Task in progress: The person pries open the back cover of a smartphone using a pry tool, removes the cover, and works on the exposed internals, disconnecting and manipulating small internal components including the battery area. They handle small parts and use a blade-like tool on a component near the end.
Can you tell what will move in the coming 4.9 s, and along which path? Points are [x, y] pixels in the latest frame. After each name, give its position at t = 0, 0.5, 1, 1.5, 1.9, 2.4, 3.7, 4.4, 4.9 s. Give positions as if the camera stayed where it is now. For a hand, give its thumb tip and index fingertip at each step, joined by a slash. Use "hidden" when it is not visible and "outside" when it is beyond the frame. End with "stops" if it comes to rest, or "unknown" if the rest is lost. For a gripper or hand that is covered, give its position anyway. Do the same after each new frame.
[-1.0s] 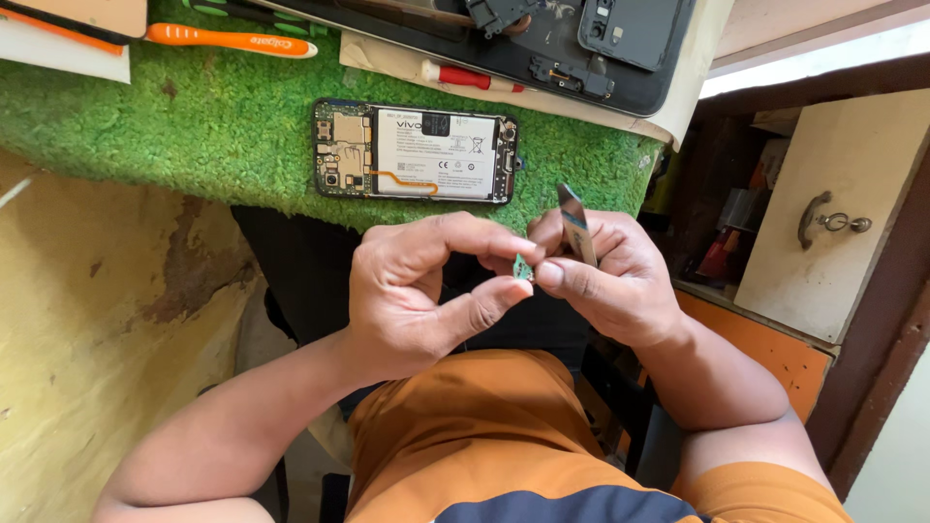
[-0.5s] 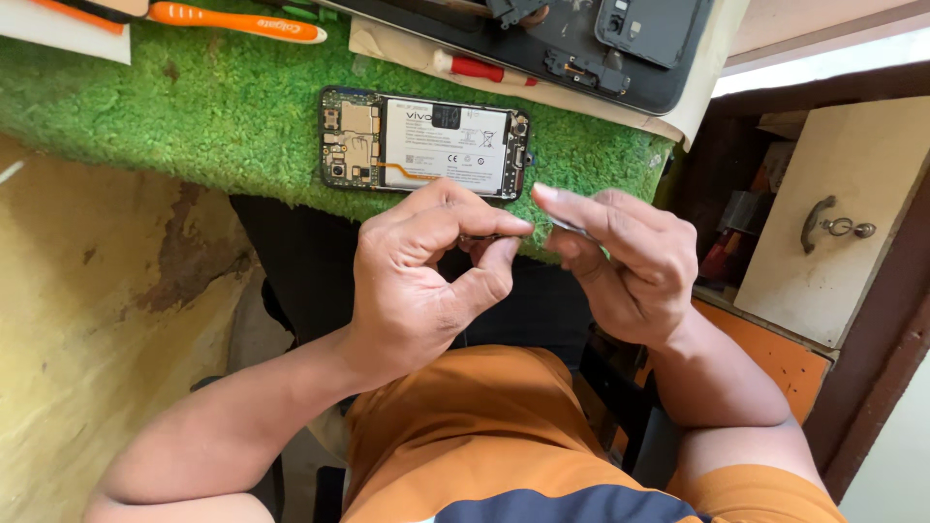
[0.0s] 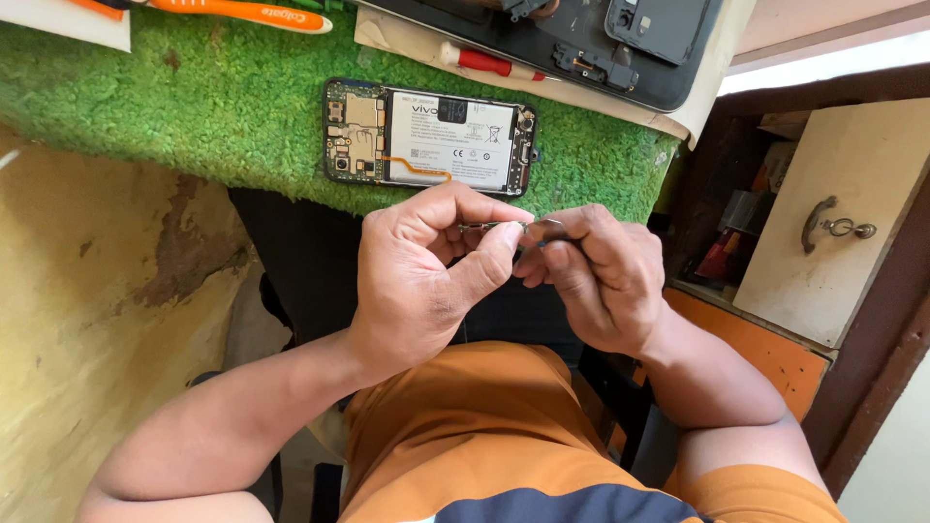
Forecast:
small green circuit board: [485, 227] [487, 232] [476, 228] [473, 225] [471, 222] [469, 219] [461, 210] [460, 213] [462, 220]
flat metal blade tool: [552, 232] [543, 228] [531, 226] [527, 225] [537, 222] [525, 220] [512, 215] stops
left hand: [511, 239]/[520, 225] [514, 240]/[526, 225] [508, 230]/[513, 227] [508, 222]/[509, 219] [506, 222]/[503, 220] [503, 216]/[499, 213] [494, 206]/[488, 206] [493, 210]/[487, 210] [493, 214]/[485, 211]
right hand: [553, 238]/[542, 232] [546, 234]/[539, 229] [526, 232]/[524, 235] [523, 228]/[526, 226] [525, 223]/[528, 222] [518, 220]/[520, 220] [500, 215]/[506, 211] stops

